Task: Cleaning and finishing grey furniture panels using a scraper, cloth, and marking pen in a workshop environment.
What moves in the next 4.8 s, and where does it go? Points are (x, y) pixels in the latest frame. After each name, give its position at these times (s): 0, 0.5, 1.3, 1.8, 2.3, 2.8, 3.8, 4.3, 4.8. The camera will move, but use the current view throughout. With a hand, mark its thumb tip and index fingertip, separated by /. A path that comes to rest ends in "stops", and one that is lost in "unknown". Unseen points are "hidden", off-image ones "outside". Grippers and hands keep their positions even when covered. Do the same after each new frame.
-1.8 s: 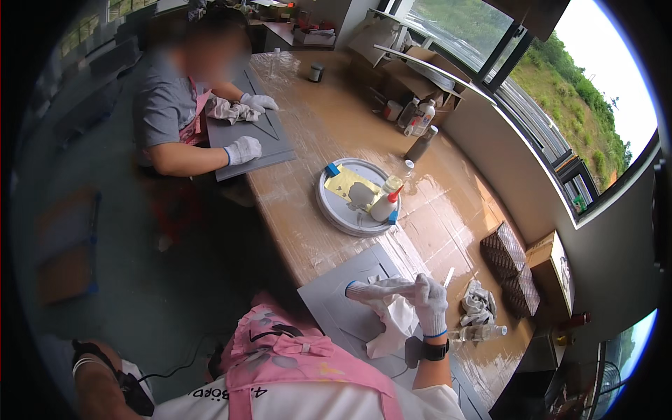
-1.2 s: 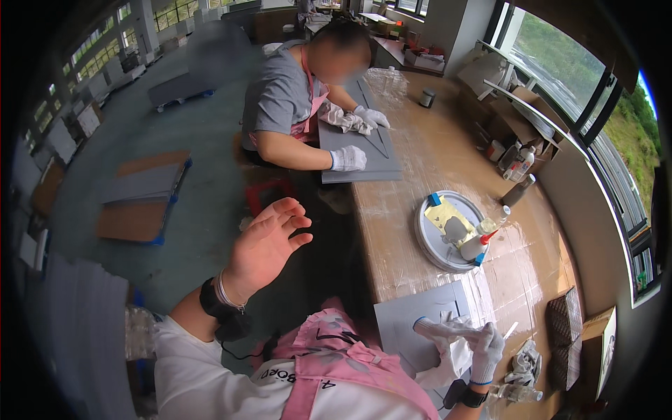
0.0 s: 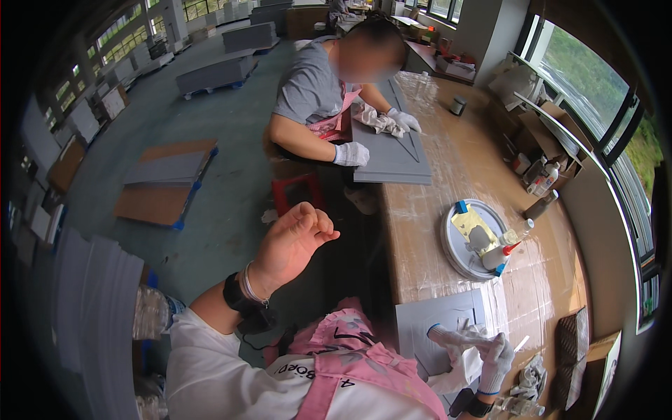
left hand: (305, 215)/(308, 224) (290, 238)/(288, 242) (237, 237)/(255, 235) (272, 234)/(279, 238) (275, 243)/(275, 245) (279, 249)/(277, 250) (277, 239)/(261, 260) (250, 219)/(264, 265) (252, 219)/(266, 264)

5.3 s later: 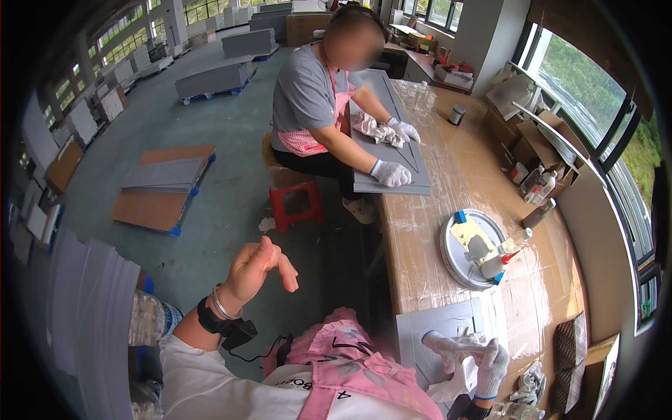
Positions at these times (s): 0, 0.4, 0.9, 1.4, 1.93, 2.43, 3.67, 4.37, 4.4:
white work glove with blue cuff: (452, 346) (451, 346) (452, 346) (474, 317) (442, 308) (428, 299) (443, 262) (435, 260) (430, 257)
left hand: (260, 235)/(265, 276) (266, 233)/(269, 273) (311, 278)/(296, 270) (370, 279)/(364, 289) (419, 288)/(417, 287) (428, 329)/(426, 318) (466, 239)/(484, 248) (464, 243)/(481, 246) (454, 230)/(477, 236)
right hand: (496, 341)/(482, 353) (495, 343)/(483, 353) (496, 345)/(482, 354) (529, 316)/(503, 323) (493, 319)/(476, 324) (410, 314)/(407, 322) (409, 289)/(418, 293) (377, 304)/(386, 305) (383, 303)/(391, 305)

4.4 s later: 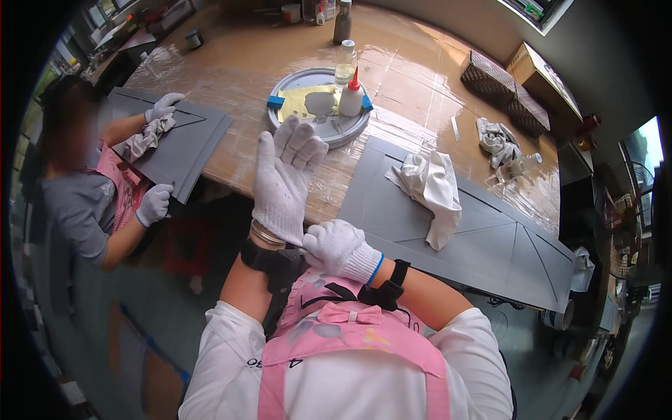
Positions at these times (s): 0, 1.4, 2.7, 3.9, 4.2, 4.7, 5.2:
white cloth: (432, 189) (452, 220) (511, 291) (520, 335) (532, 322) (543, 324) (550, 284)
grey furniture panel: (468, 226) (475, 233) (489, 257) (504, 255) (518, 259) (512, 263) (521, 265)
left hand: (270, 139)/(299, 113) (342, 239)/(334, 218) (338, 239)/(333, 210) (456, 279)/(475, 268) (470, 274)/(494, 258) (467, 276)/(486, 266) (501, 282)/(507, 260)
right hand: (309, 252)/(317, 244) (455, 239)/(465, 230) (507, 301)/(517, 295) (537, 331)/(530, 333) (547, 317)/(542, 312) (553, 315)/(547, 308) (558, 276)/(548, 269)

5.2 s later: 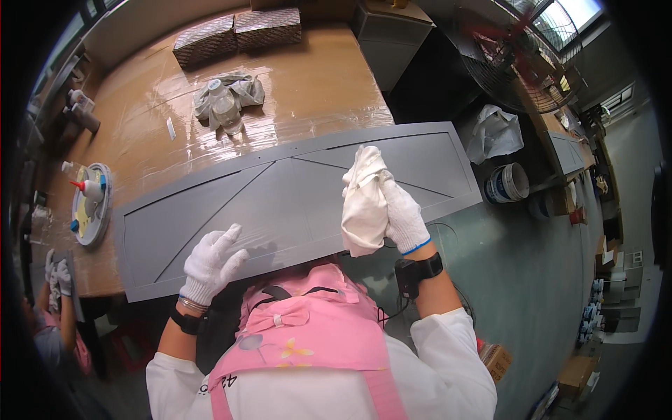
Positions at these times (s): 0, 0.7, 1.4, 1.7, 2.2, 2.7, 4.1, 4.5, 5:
white cloth: (364, 202) (278, 234) (287, 191) (290, 196) (345, 183) (341, 182) (331, 196) (346, 205) (434, 195)
grey furniture panel: (299, 206) (287, 193) stops
clear plastic bottle with white cap: (223, 107) (223, 107) (223, 107) (223, 107) (225, 107) (271, 122) (285, 140) (253, 123) (223, 124)
left hand: (247, 259)/(238, 228) (261, 205)/(262, 195) (270, 194)/(270, 175) (288, 189)/(299, 179) (245, 117)/(215, 104) (262, 138)/(258, 106) (266, 141)/(282, 120) (257, 142)/(246, 111) (234, 151)/(210, 134)
right hand: (385, 178)/(368, 177) (278, 230)/(274, 216) (283, 201)/(283, 168) (286, 191)/(282, 165) (353, 160)/(350, 147) (348, 157)/(351, 144) (334, 164)/(328, 152) (350, 176)/(340, 169) (431, 198)/(433, 181)

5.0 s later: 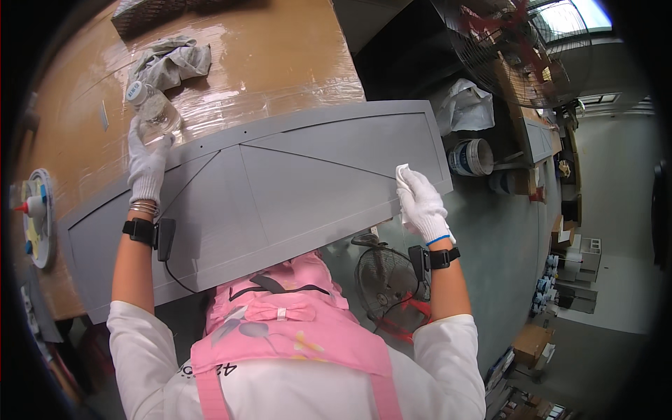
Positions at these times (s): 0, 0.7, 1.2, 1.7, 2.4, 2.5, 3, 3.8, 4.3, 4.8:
white cloth: (404, 187) (415, 167) (375, 165) (412, 148) (362, 157) (413, 146) (362, 158) (399, 139) (410, 147) (398, 139)
grey furniture panel: (252, 197) (250, 206) (247, 208) (251, 211) stops
clear plastic bottle with white cap: (153, 111) (158, 128) stops
left hand: (169, 142)/(140, 123) (214, 272)/(213, 251) (226, 275)/(209, 239) (231, 278)/(200, 239) stops
right hand: (401, 190)/(404, 170) (414, 159)/(414, 141) (382, 179)/(373, 160) (362, 160)/(352, 154) (368, 163)/(361, 163) (363, 159)/(356, 158) (366, 161)/(358, 162) (357, 158)/(349, 159) (361, 161)/(358, 160) (354, 158)/(349, 156)

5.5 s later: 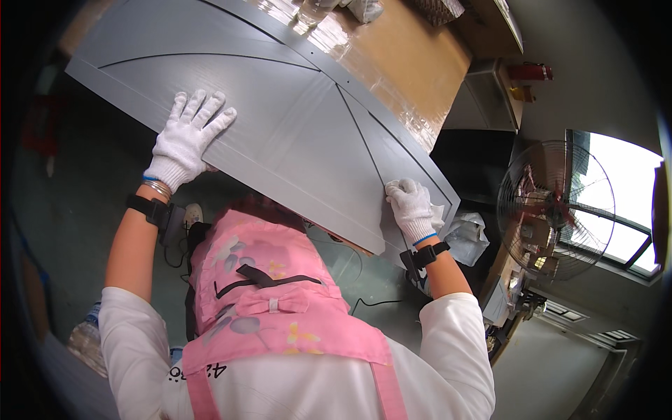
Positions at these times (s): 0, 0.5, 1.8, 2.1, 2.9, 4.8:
white cloth: (436, 215) (421, 206) (419, 210) (412, 249) (399, 248) (315, 155)
grey furniture panel: (296, 135) (294, 134) hidden (285, 123) (293, 119) (268, 89)
right hand: (391, 197)/(390, 194) (415, 210)/(417, 206) (382, 179)/(379, 172) (432, 230)/(437, 223) (396, 253)/(411, 246) (338, 127)/(332, 112)

